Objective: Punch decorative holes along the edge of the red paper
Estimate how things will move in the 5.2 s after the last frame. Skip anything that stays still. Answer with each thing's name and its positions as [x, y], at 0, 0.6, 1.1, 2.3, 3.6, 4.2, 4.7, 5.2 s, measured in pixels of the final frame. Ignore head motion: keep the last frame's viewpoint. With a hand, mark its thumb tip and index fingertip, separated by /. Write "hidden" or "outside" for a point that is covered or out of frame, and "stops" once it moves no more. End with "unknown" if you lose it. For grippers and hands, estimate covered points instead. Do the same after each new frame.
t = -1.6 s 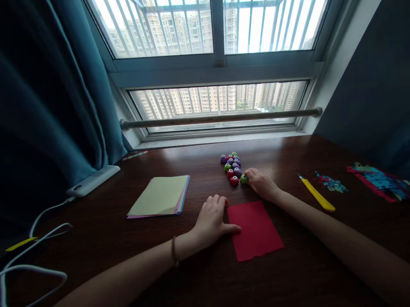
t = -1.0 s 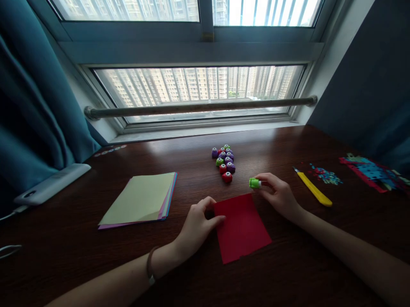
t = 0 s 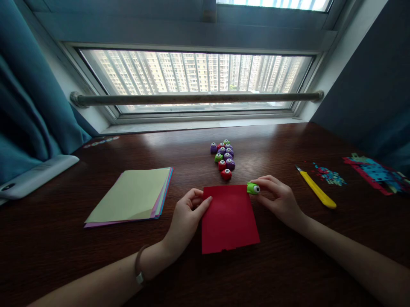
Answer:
red paper sheet: [229, 217] [230, 222] [235, 224] [239, 233] stops
green craft punch: [253, 188] [249, 193] [248, 194] [249, 200] hidden [250, 198] [259, 180] [276, 166]
left hand: [213, 197]/[207, 199] [215, 201]/[207, 205] [218, 207]/[209, 212] [215, 202]/[202, 182] [250, 208]/[251, 197] [240, 210]/[238, 187] [240, 212]/[241, 195] [240, 212]/[243, 196]
right hand: [256, 195]/[253, 184] [254, 199]/[250, 187] [253, 199]/[249, 189] [251, 209]/[247, 184] [259, 206]/[252, 203] [253, 204]/[248, 183] [261, 185]/[259, 177] [276, 168]/[283, 157]

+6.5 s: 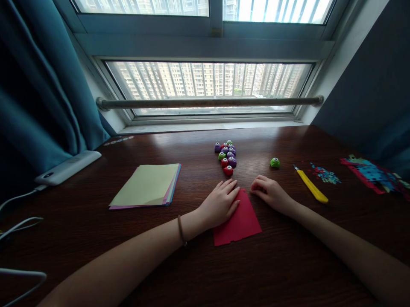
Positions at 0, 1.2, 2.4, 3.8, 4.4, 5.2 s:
red paper sheet: [238, 218] [238, 218] [238, 218] [232, 210] stops
purple craft punch: [233, 162] [233, 162] [232, 162] [250, 185] [249, 187] [246, 191]
right hand: [252, 191]/[254, 193] [324, 149]/[326, 146] [234, 167]/[230, 157] [250, 192]/[249, 182] [250, 194]/[249, 185] [250, 197]/[246, 189]

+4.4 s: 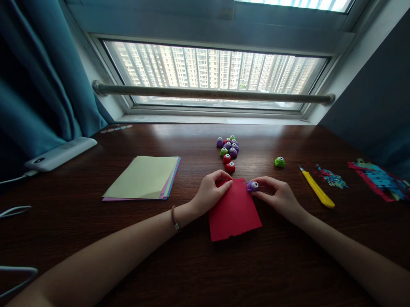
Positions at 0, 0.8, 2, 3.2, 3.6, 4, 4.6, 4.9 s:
red paper sheet: [234, 209] [234, 211] [235, 214] [234, 223] stops
purple craft punch: [252, 186] [249, 191] [249, 194] [248, 193] hidden hidden hidden hidden
left hand: [233, 182]/[232, 181] [235, 186]/[232, 184] [234, 191]/[231, 189] [240, 196]/[244, 179] [253, 216]/[256, 188] [256, 215]/[256, 191] [254, 210]/[256, 190] [243, 210]/[256, 191]
right hand: [253, 194]/[252, 184] [253, 197]/[249, 188] [252, 199]/[247, 190] [251, 199]/[247, 184] [252, 204]/[254, 203] [256, 206]/[251, 196] [259, 206]/[251, 195] [262, 204]/[253, 196]

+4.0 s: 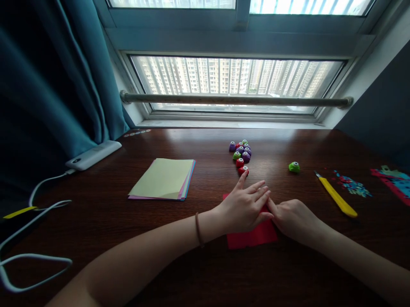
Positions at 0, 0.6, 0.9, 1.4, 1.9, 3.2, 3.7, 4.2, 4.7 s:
purple craft punch: hidden hidden hidden hidden [265, 197] [294, 167] stops
left hand: [273, 219]/[272, 195] [272, 214]/[272, 194] [260, 214]/[272, 196] [260, 208]/[272, 194] [262, 212]/[261, 182] [263, 214]/[264, 190] stops
right hand: [271, 211]/[266, 200] [274, 211]/[266, 199] [278, 209]/[267, 200] [275, 209]/[266, 198] [269, 203]/[263, 192] [267, 197]/[266, 194] [268, 195]/[269, 196] [315, 161]/[317, 158] [351, 159]/[356, 154]

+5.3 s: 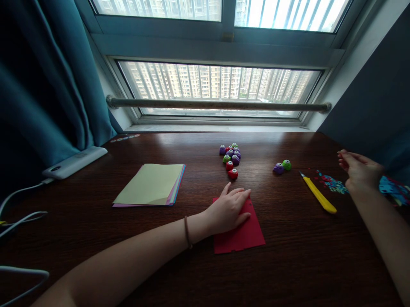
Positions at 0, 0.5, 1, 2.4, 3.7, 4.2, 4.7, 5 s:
red paper sheet: [239, 225] [239, 225] [236, 227] [246, 196] [236, 180] [242, 186] stops
red craft punch: [233, 174] [233, 174] [233, 174] [233, 174] hidden [266, 179] [267, 180] [269, 180]
left hand: [250, 216]/[252, 193] [250, 216]/[252, 193] [246, 208]/[247, 188] [231, 177]/[232, 181] [224, 172]/[220, 172] [228, 174]/[224, 175] stops
right hand: [339, 153]/[344, 151] [327, 152]/[322, 169] unknown

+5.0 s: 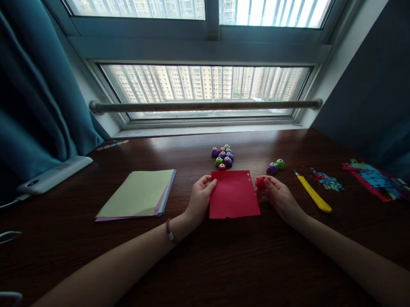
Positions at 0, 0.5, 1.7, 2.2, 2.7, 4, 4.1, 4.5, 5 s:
red paper sheet: [233, 194] [235, 196] [234, 196] [233, 196] [233, 197] [239, 211] stops
red craft punch: [261, 183] [262, 185] [258, 185] [258, 186] [255, 189] [252, 196] [252, 197] stops
left hand: [219, 180]/[217, 180] [222, 182]/[219, 182] [221, 181]/[219, 181] [220, 181]/[219, 181] [220, 182]/[219, 183] [224, 196]/[218, 200] [223, 197]/[217, 200] [225, 197]/[219, 182] [242, 224]/[245, 197]
right hand: [265, 180]/[259, 181] [265, 180]/[263, 183] [263, 183]/[259, 184] [259, 187]/[259, 184] [256, 192]/[254, 185] [252, 196]/[254, 194] [252, 197]/[254, 195] [251, 199]/[254, 195] [255, 204]/[252, 183]

